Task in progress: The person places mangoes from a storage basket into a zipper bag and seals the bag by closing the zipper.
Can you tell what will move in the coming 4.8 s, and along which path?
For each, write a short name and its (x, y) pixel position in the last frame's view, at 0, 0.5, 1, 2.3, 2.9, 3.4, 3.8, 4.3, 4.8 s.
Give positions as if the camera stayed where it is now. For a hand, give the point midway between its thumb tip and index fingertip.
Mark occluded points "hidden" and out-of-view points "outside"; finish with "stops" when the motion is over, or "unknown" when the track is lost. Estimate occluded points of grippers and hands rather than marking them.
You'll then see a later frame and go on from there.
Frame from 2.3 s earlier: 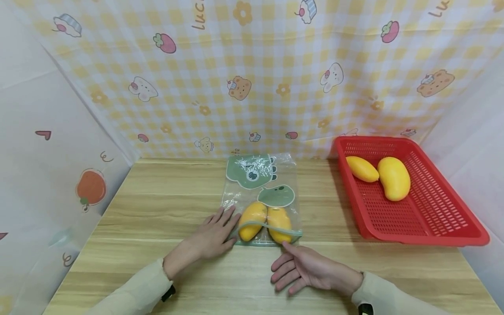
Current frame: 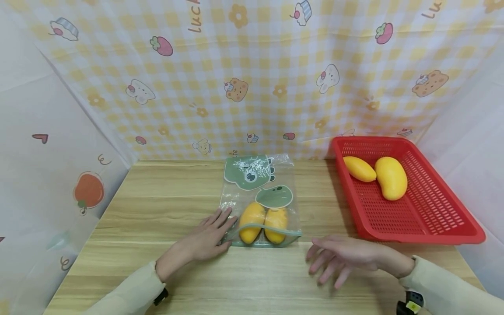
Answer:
right hand: (310, 252) (325, 247) (337, 233) (357, 186) (359, 172) (360, 169) (359, 167) stops

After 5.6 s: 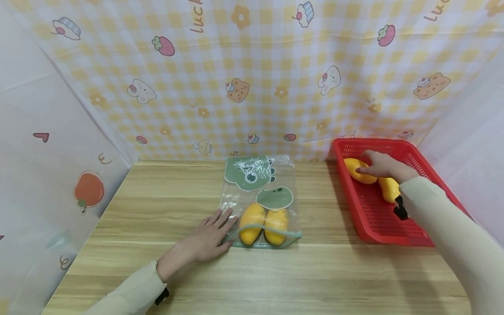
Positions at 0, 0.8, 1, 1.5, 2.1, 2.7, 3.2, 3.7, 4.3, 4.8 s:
yellow mango: (361, 171) (359, 171) (359, 171) (362, 171) (372, 157) (375, 164) (379, 170) (383, 173) (384, 176) (381, 177)
right hand: (356, 166) (354, 168) (353, 169) (358, 169) (372, 157) (375, 165) (378, 171) (383, 173) stops

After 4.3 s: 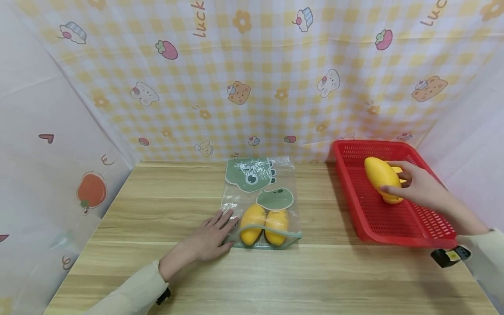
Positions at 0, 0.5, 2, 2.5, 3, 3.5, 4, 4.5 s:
yellow mango: (383, 177) (379, 178) (357, 183) (347, 188) (340, 193) (334, 201) (324, 209) (316, 219)
right hand: (382, 177) (382, 175) (363, 182) (352, 187) (345, 194) (338, 203) (328, 212) (318, 222)

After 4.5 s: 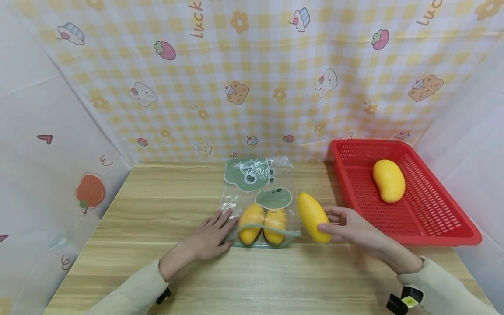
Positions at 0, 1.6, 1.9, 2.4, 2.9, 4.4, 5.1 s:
yellow mango: (314, 218) (302, 248) (298, 254) (290, 261) (284, 267) (280, 266) (280, 261)
right hand: (316, 221) (305, 250) (300, 255) (292, 263) (285, 270) (279, 269) (278, 264)

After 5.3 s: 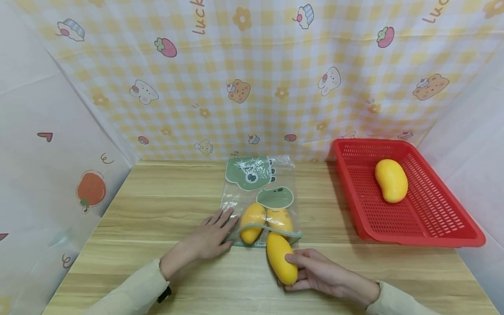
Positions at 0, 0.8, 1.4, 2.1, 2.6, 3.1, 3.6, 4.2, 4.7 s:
yellow mango: (281, 258) (276, 252) (273, 250) (270, 248) (270, 246) (270, 242) (269, 243) (266, 242) (267, 239)
right hand: (280, 261) (274, 258) (271, 257) (268, 264) (268, 264) (269, 266) (266, 271) (257, 274) (255, 276)

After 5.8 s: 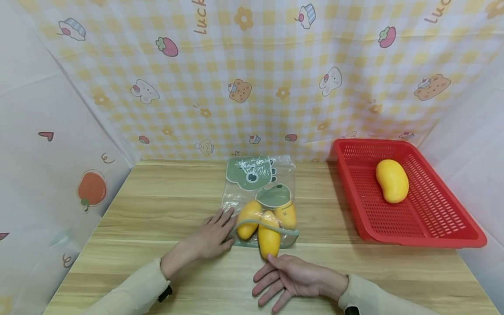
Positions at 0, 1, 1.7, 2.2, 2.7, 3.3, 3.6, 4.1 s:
yellow mango: (269, 234) (270, 232) (270, 229) (271, 227) stops
right hand: (258, 271) (261, 268) (261, 264) (262, 261) (263, 260) (263, 259) stops

